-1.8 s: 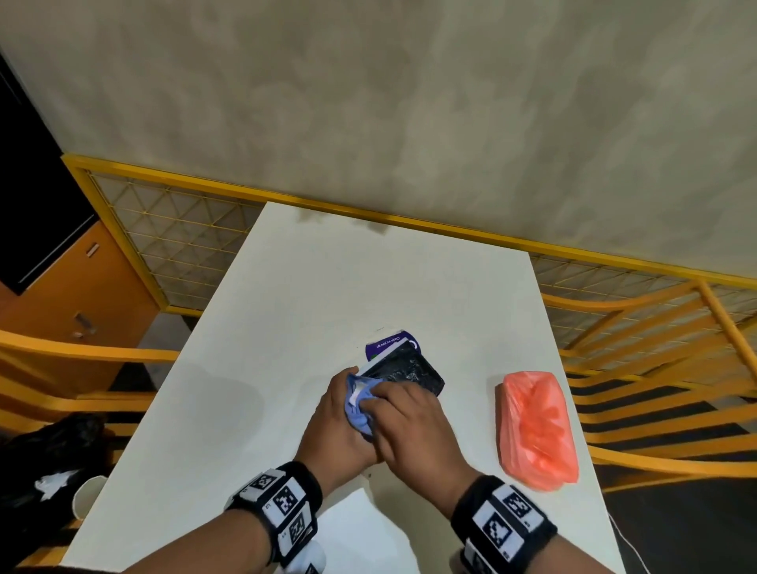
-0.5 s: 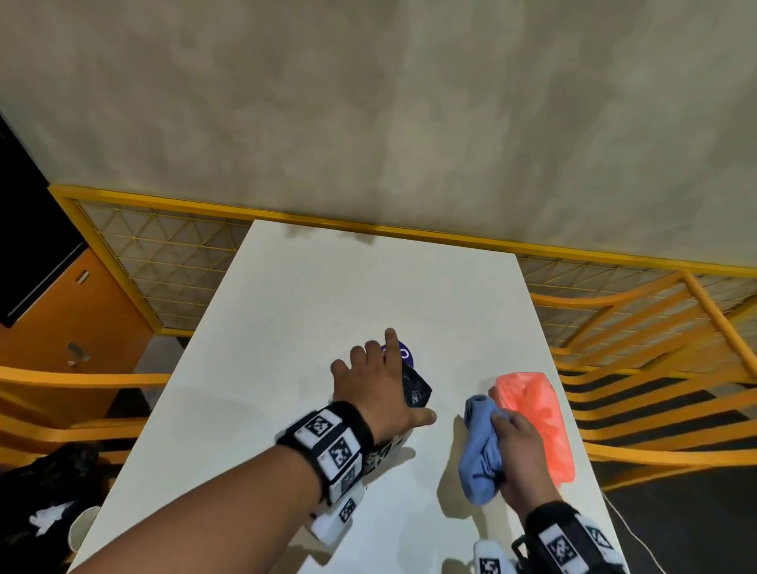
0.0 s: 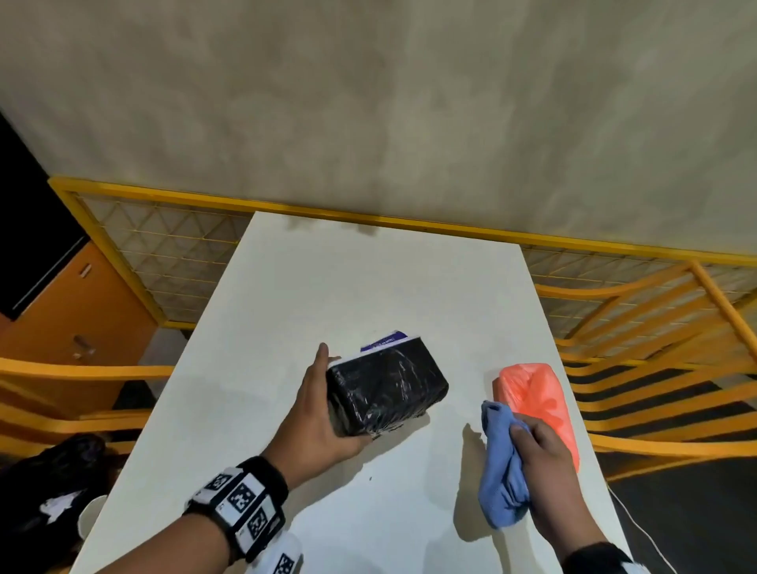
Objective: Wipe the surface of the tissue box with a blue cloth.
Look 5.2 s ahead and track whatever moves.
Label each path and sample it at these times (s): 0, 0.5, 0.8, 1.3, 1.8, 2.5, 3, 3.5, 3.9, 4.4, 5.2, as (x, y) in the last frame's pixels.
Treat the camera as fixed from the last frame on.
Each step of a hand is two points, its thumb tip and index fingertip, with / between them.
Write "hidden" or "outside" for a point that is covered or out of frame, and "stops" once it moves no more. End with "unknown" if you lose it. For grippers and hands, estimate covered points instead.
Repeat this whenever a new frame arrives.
black tissue box: (387, 386) (367, 428) (398, 410) (366, 434) (383, 424) (375, 429) (394, 405) (377, 425) (396, 413) (409, 406) (401, 383)
white slotted tissue box lid: (373, 350) (360, 393) (383, 383) (346, 403) (368, 391) (355, 396) (371, 387) (364, 390) (383, 377) hidden hidden
blue cloth: (502, 464) (426, 439) (322, 432) (388, 414) (451, 390) (402, 370) (335, 433) (416, 380) (465, 407) (497, 441) (348, 402)
left hand: (375, 437)/(323, 342) (365, 487)/(322, 407) (353, 470)/(346, 438) (378, 481)/(335, 410) (379, 481)/(334, 408) (382, 480)/(336, 410) (357, 473)/(359, 435) (382, 481)/(334, 408) (409, 460)/(351, 370) (415, 440)/(380, 355) (387, 453)/(358, 408)
right hand: (516, 427)/(504, 426) (437, 428)/(425, 418) (330, 455)/(322, 444) (398, 401)/(383, 392) (462, 362)/(454, 351) (418, 407)/(395, 385) (335, 471)/(317, 451) (429, 390)/(413, 369) (475, 381)/(467, 364) (507, 418)/(502, 395) (363, 438)/(344, 412)

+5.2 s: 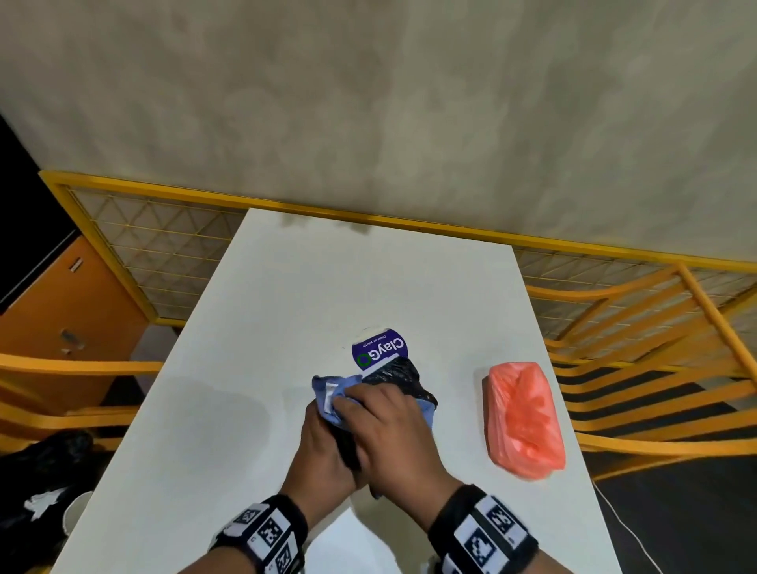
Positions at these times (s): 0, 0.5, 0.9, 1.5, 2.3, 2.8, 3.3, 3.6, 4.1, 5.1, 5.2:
black tissue box: (390, 379) (367, 422) (372, 419) (350, 430) (357, 429) (362, 426) (367, 423) (375, 418) (351, 434) (404, 409) (388, 411)
blue cloth: (337, 396) (385, 367) (439, 373) (365, 379) (381, 370) (302, 445) (390, 363) (436, 407) (349, 393) (495, 444) (503, 447)
left hand: (375, 448)/(348, 404) (378, 472)/(333, 398) (378, 476)/(325, 402) (371, 466)/(327, 410) (378, 474)/(324, 407) unknown
right hand: (352, 432)/(333, 406) (405, 399)/(385, 373) (450, 359)/(442, 338) (361, 429)/(347, 401) (382, 417)/(366, 386) (329, 478)/(292, 462) (403, 397)/(385, 370) (438, 375)/(419, 366) (357, 436)/(343, 410) (510, 425)/(502, 403) (518, 426)/(510, 404)

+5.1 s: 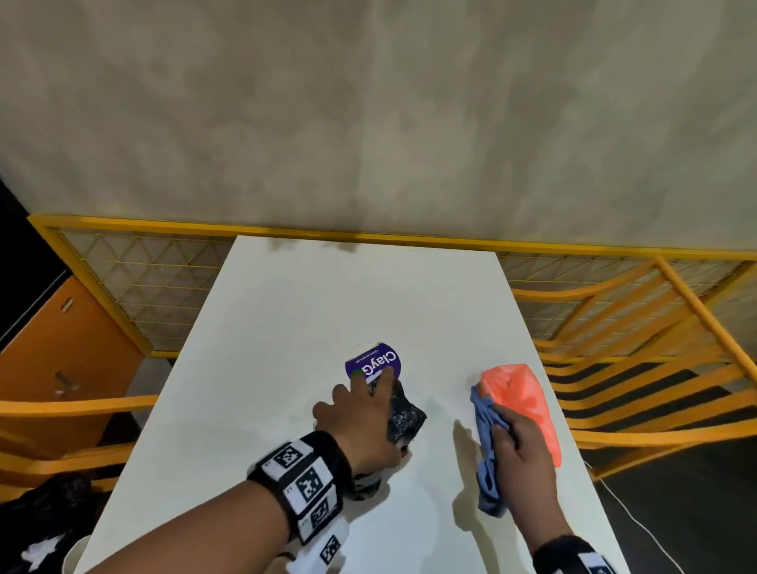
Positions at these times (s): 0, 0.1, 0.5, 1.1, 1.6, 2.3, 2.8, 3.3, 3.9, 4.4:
black tissue box: (396, 420) (381, 423) (371, 431) (358, 447) (365, 444) (347, 445) (365, 450) (347, 442) (370, 444) (350, 448)
blue cloth: (487, 447) (495, 449) (452, 417) (378, 399) (397, 407) (423, 440) (398, 376) (426, 443) (427, 390) (358, 417)
left hand: (403, 449)/(386, 366) (391, 434)/(363, 355) (352, 427)/(314, 390) (349, 446)/(320, 416) (352, 446)/(318, 410) (351, 440)/(319, 412) (338, 435)/(312, 414) (343, 430)/(315, 411) stops
right hand: (500, 427)/(491, 406) (508, 427)/(499, 406) (464, 409)/(453, 388) (391, 423)/(375, 401) (409, 406)/(394, 387) (366, 430)/(355, 400) (409, 362)/(400, 340) (371, 430)/(360, 402) (437, 389)/(425, 367) (369, 412)/(355, 391)

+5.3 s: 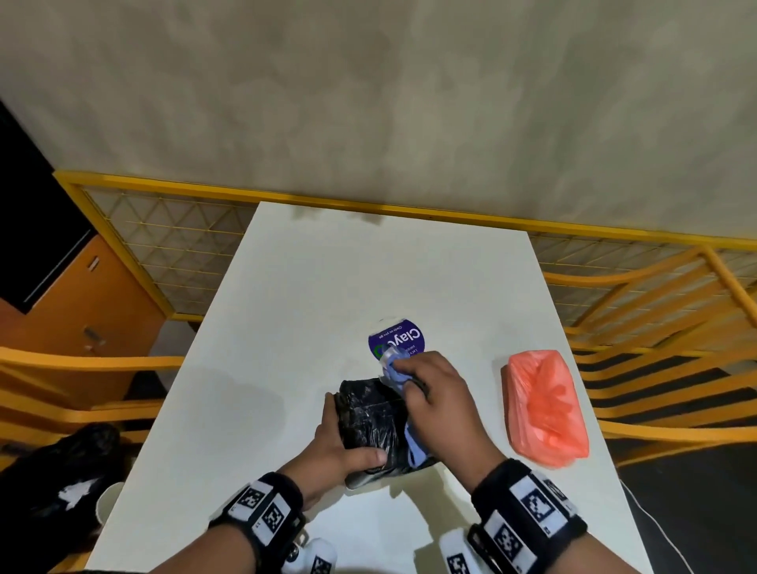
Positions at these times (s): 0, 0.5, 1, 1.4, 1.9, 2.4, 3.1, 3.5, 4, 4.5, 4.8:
black tissue box: (378, 426) (367, 429) (367, 425) (392, 425) (396, 424) (409, 399) (387, 414) (405, 397) (391, 410) (385, 418) (385, 423)
blue cloth: (399, 379) (373, 404) (376, 387) (416, 395) (435, 387) (380, 428) (417, 424) (383, 417) (399, 410) (372, 402) (419, 395)
left hand: (387, 458)/(357, 397) (383, 464)/(362, 399) (382, 463)/(363, 395) (388, 461)/(363, 395) (387, 460)/(361, 396) (386, 462)/(369, 401) (387, 446)/(366, 392) (392, 444)/(368, 393) (386, 454)/(369, 402) stops
right hand: (413, 386)/(394, 367) (379, 390)/(360, 375) (389, 390)/(367, 376) (425, 366)/(406, 349) (439, 359)/(423, 348) (388, 433)/(367, 422) (431, 443)/(408, 420) (401, 435)/(379, 415) (409, 449)/(390, 425) (388, 427)/(367, 412) (426, 405)/(412, 388)

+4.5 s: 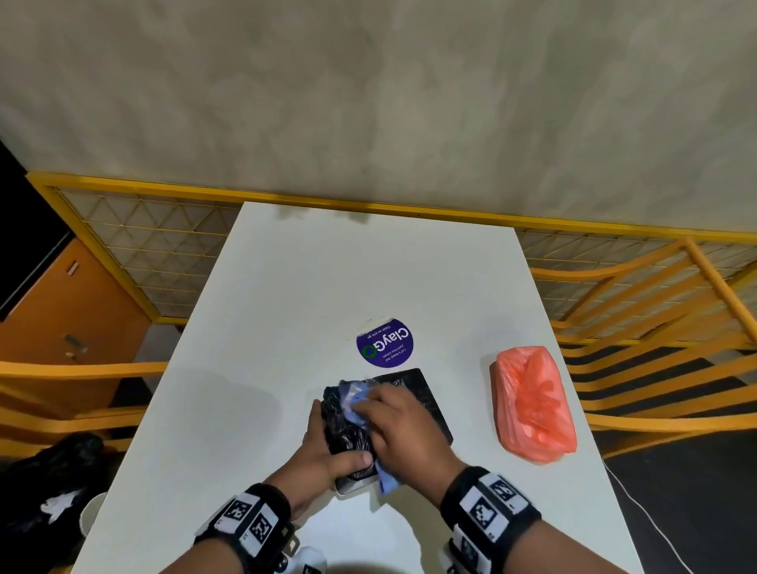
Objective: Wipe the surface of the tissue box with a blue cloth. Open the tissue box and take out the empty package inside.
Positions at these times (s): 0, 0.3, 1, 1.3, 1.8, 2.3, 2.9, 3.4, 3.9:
black tissue box: (373, 420) (373, 426) (408, 411) (375, 425) (359, 423) (411, 408) (372, 411) (388, 410) (393, 427)
blue cloth: (358, 405) (408, 395) (324, 377) (422, 413) (368, 364) (313, 400) (367, 517) (401, 512) (401, 512)
left hand: (371, 463)/(353, 404) (376, 462)/(353, 400) (371, 464)/(355, 401) (370, 460)/(347, 398) (371, 454)/(349, 395) (362, 458)/(354, 431) (359, 449)/(324, 382) (370, 452)/(332, 355) (366, 434)/(358, 379)
right hand: (375, 429)/(354, 414) (414, 405)/(399, 388) (339, 395)/(317, 378) (424, 396)/(408, 380) (372, 392)/(352, 371) (333, 411)/(305, 402) (384, 525)/(372, 515) (460, 375)/(422, 402) (456, 399)/(456, 388)

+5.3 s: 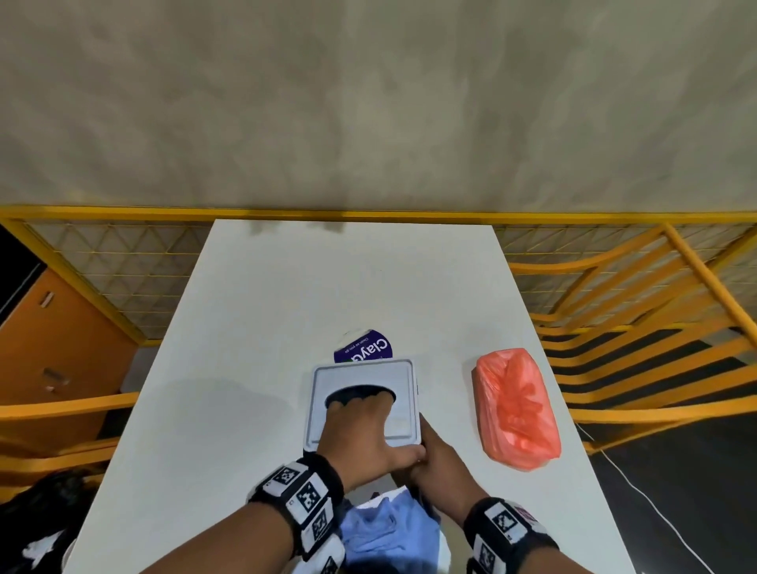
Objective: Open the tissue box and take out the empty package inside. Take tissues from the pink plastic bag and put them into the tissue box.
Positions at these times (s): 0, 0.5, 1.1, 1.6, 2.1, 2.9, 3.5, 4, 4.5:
black tissue box: (384, 463) (392, 416) (366, 414) stops
white slotted tissue box lid: (363, 402) (349, 373) (216, 421) (222, 427) (228, 430) stops
pink plastic bag of tissues: (517, 407) (517, 407) (517, 407) (517, 407) (514, 450) (523, 467) (537, 435) (552, 424) (533, 413)
left hand: (426, 451)/(388, 426) (395, 410)/(372, 390) (262, 468)/(240, 439) (264, 482)/(243, 451) (373, 446)/(369, 413) (518, 430)/(517, 436) (522, 398)/(519, 398) (538, 390)/(522, 387) (495, 379)/(500, 385)
right hand: (406, 462)/(394, 419) (407, 427)/(396, 409) (412, 429)/(398, 415) (502, 418)/(513, 394) (523, 470)/(525, 474) (547, 487)/(550, 489) (575, 411)/(569, 422) (549, 466)/(571, 400) (604, 413)/(602, 414)

